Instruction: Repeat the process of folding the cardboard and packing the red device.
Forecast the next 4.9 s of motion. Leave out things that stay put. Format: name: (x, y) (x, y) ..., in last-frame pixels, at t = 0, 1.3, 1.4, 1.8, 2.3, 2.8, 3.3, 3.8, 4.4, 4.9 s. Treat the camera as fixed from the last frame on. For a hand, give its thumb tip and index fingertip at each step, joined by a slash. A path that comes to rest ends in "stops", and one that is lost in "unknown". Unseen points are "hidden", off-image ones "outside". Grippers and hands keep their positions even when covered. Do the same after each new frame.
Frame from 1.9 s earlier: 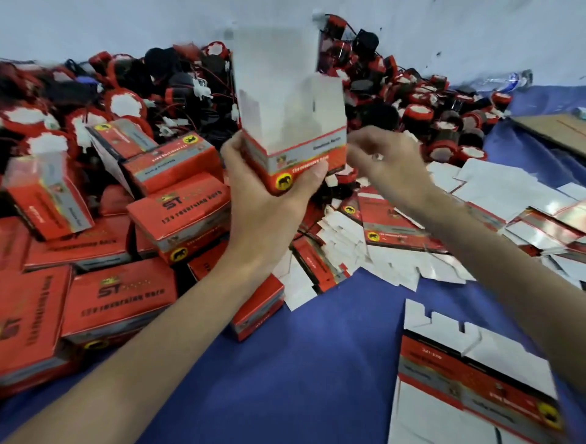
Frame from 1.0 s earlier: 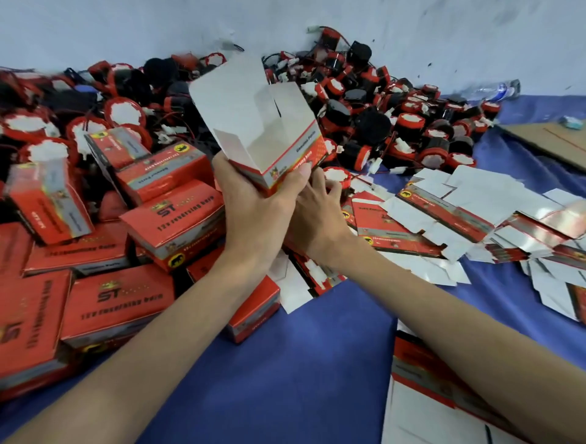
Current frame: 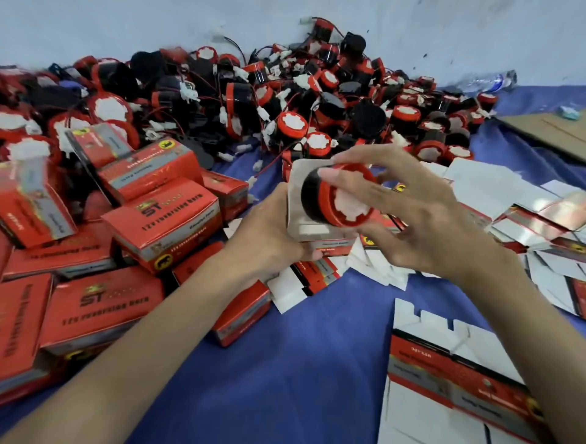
red horn packaging box: (316, 229) (326, 220) (323, 219) (319, 209) (334, 220) (317, 211) (317, 210) (326, 203) (324, 220) (329, 222)
red and black horn with wire: (341, 195) (316, 214) (318, 214) (312, 214) (322, 225) (322, 215) hidden hidden hidden hidden
left hand: (322, 253)/(311, 197) (346, 239)/(315, 205) (339, 237)/(318, 205) (339, 235)/(318, 211) (340, 241)/(312, 215) (335, 241)/(312, 217) (329, 246)/(316, 210) (336, 249)/(332, 210) (320, 204)/(320, 234) (332, 190)/(329, 216)
right hand: (352, 201)/(325, 164) (310, 207)/(338, 222) (307, 203)/(314, 196) (331, 222)/(312, 218) (369, 218)/(353, 200) (329, 218)/(312, 205) (315, 225)/(301, 209) (317, 209)/(308, 221) (321, 233)/(317, 228) (318, 239)/(317, 237)

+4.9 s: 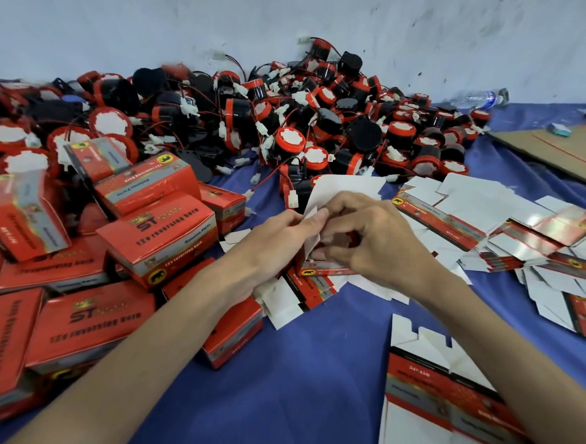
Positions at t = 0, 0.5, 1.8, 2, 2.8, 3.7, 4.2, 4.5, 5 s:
red horn packaging box: (325, 236) (317, 238) (310, 251) (315, 252) (300, 244) (302, 253) stops
left hand: (327, 204)/(325, 230) (331, 207)/(315, 232) (320, 248)/(319, 203) (314, 245)/(325, 202) (314, 257)/(315, 191) (311, 262)/(324, 212) (311, 264)/(331, 215) (313, 258)/(318, 205) (323, 269)/(320, 209)
right hand: (314, 253)/(313, 251) (325, 246)/(317, 259) (327, 245)/(317, 217) (327, 244)/(321, 217) (316, 258)/(308, 216) (318, 248)/(321, 239) (319, 256)/(315, 248) (320, 254)/(314, 240) (312, 264)/(303, 251)

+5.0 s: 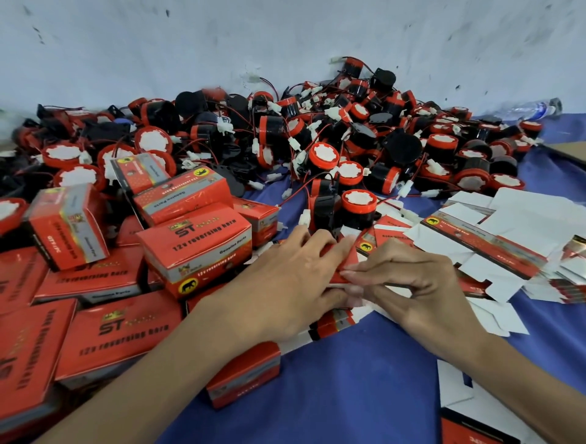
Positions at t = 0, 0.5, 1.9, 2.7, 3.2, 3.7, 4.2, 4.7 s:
red horn packaging box: (344, 275) (340, 273) (349, 283) (164, 194) stops
red horn packaging box: (392, 233) (392, 233) (392, 233) (398, 255) (394, 293) (419, 310) (437, 333) (374, 299)
left hand: (362, 291)/(358, 224) (361, 290)/(359, 227) (357, 297)/(364, 232) (385, 280)/(377, 238) (365, 282)/(355, 245) (373, 284)/(358, 264) (396, 316)/(384, 298) (329, 229)/(327, 227)
right hand: (350, 285)/(340, 269) (356, 283)/(345, 262) (354, 287)/(345, 279) (372, 287)/(389, 269) (376, 267)/(379, 233) (381, 255)/(385, 229) (377, 236)/(397, 202) (398, 241)/(389, 221)

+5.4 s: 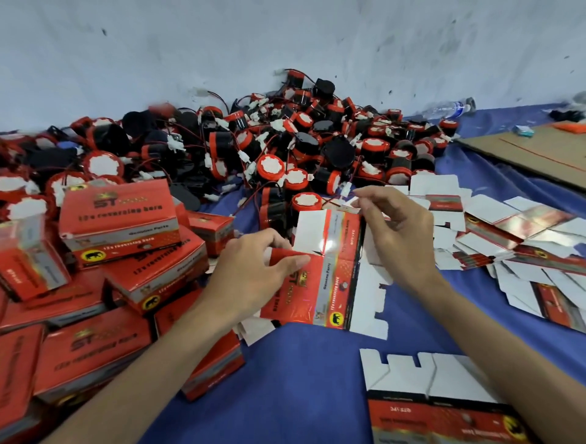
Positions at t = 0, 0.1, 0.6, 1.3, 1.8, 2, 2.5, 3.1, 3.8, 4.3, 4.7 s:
red horn packaging box: (330, 273) (323, 267) (299, 211) (343, 233) (328, 238) (311, 246) (296, 237) (296, 266) (289, 271) (293, 279) (284, 276)
left hand: (311, 252)/(293, 256) (300, 237)/(287, 249) (261, 206)/(288, 203) (309, 253)/(303, 257) (289, 234)/(298, 207) (328, 243)/(312, 221) (297, 219)/(294, 205) (285, 214)/(285, 193) (266, 227)/(282, 206) (277, 221)/(298, 240) (259, 212)/(260, 249)
right hand: (365, 198)/(355, 191) (371, 193)/(364, 181) (345, 231)/(366, 162) (369, 237)/(329, 216) (334, 244)/(310, 234) (297, 285)/(302, 221) (370, 180)/(310, 204) (329, 210)/(308, 211) (302, 234)/(308, 202) (316, 225)/(296, 221) (285, 246)/(275, 235)

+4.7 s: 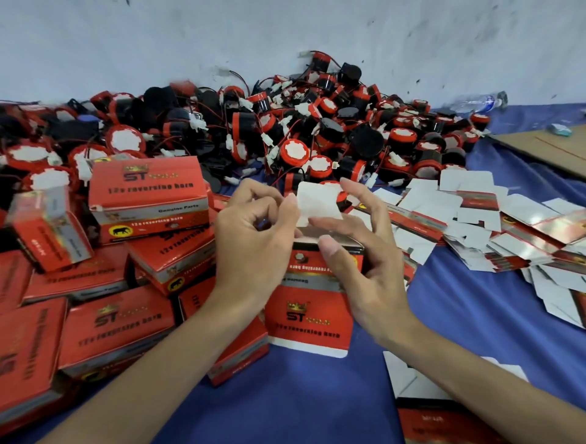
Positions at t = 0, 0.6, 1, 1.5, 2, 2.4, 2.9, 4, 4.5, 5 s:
red horn packaging box: (316, 265) (337, 259) (311, 247) (341, 206) (349, 204) (289, 171) (316, 248) (320, 252) (318, 264) (324, 248)
red and black horn with wire: (331, 188) (331, 188) (331, 188) hidden hidden hidden (331, 180) (314, 204) (309, 252) (306, 252)
left hand: (290, 197)/(289, 235) (354, 223)/(335, 226) (301, 189)/(299, 205) (298, 163)/(334, 166) (355, 240)/(324, 197) (308, 187)/(282, 172) (303, 261)/(288, 231) (285, 226)/(294, 218) (297, 218)/(298, 233) (332, 253)/(302, 231)
right hand: (320, 234)/(309, 221) (359, 202)/(350, 213) (337, 265)/(324, 178) (325, 221)/(337, 193) (338, 224)/(325, 206) (377, 142)/(347, 165) (323, 189)/(342, 178) (323, 231)/(331, 231) (327, 246)/(322, 256) (356, 219)/(360, 237)

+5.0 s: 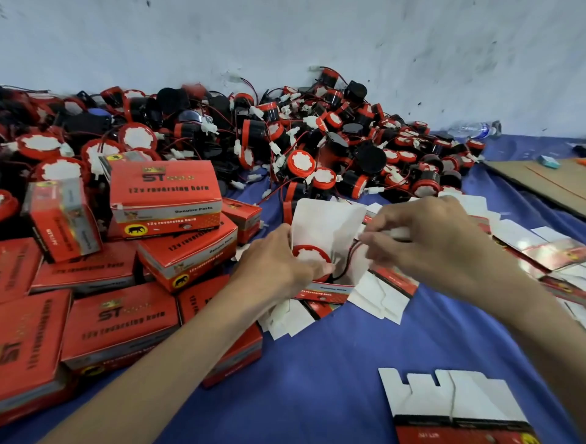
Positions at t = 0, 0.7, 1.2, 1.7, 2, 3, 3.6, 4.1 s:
red horn packaging box: (327, 258) (322, 275) (322, 278) (322, 276) (323, 273) stops
left hand: (335, 264)/(306, 240) (329, 267)/(317, 252) (329, 283)/(317, 250) (308, 244)/(306, 264) (311, 234)/(325, 239) (320, 255)/(314, 231) (319, 251)/(319, 228) (337, 290)/(324, 230)
right hand: (362, 233)/(365, 250) (281, 241)/(298, 275) (291, 255)/(286, 271) (298, 272)/(294, 283) (298, 263)/(294, 267) (341, 264)/(354, 257) (345, 260)/(332, 255) (345, 271)/(335, 244)

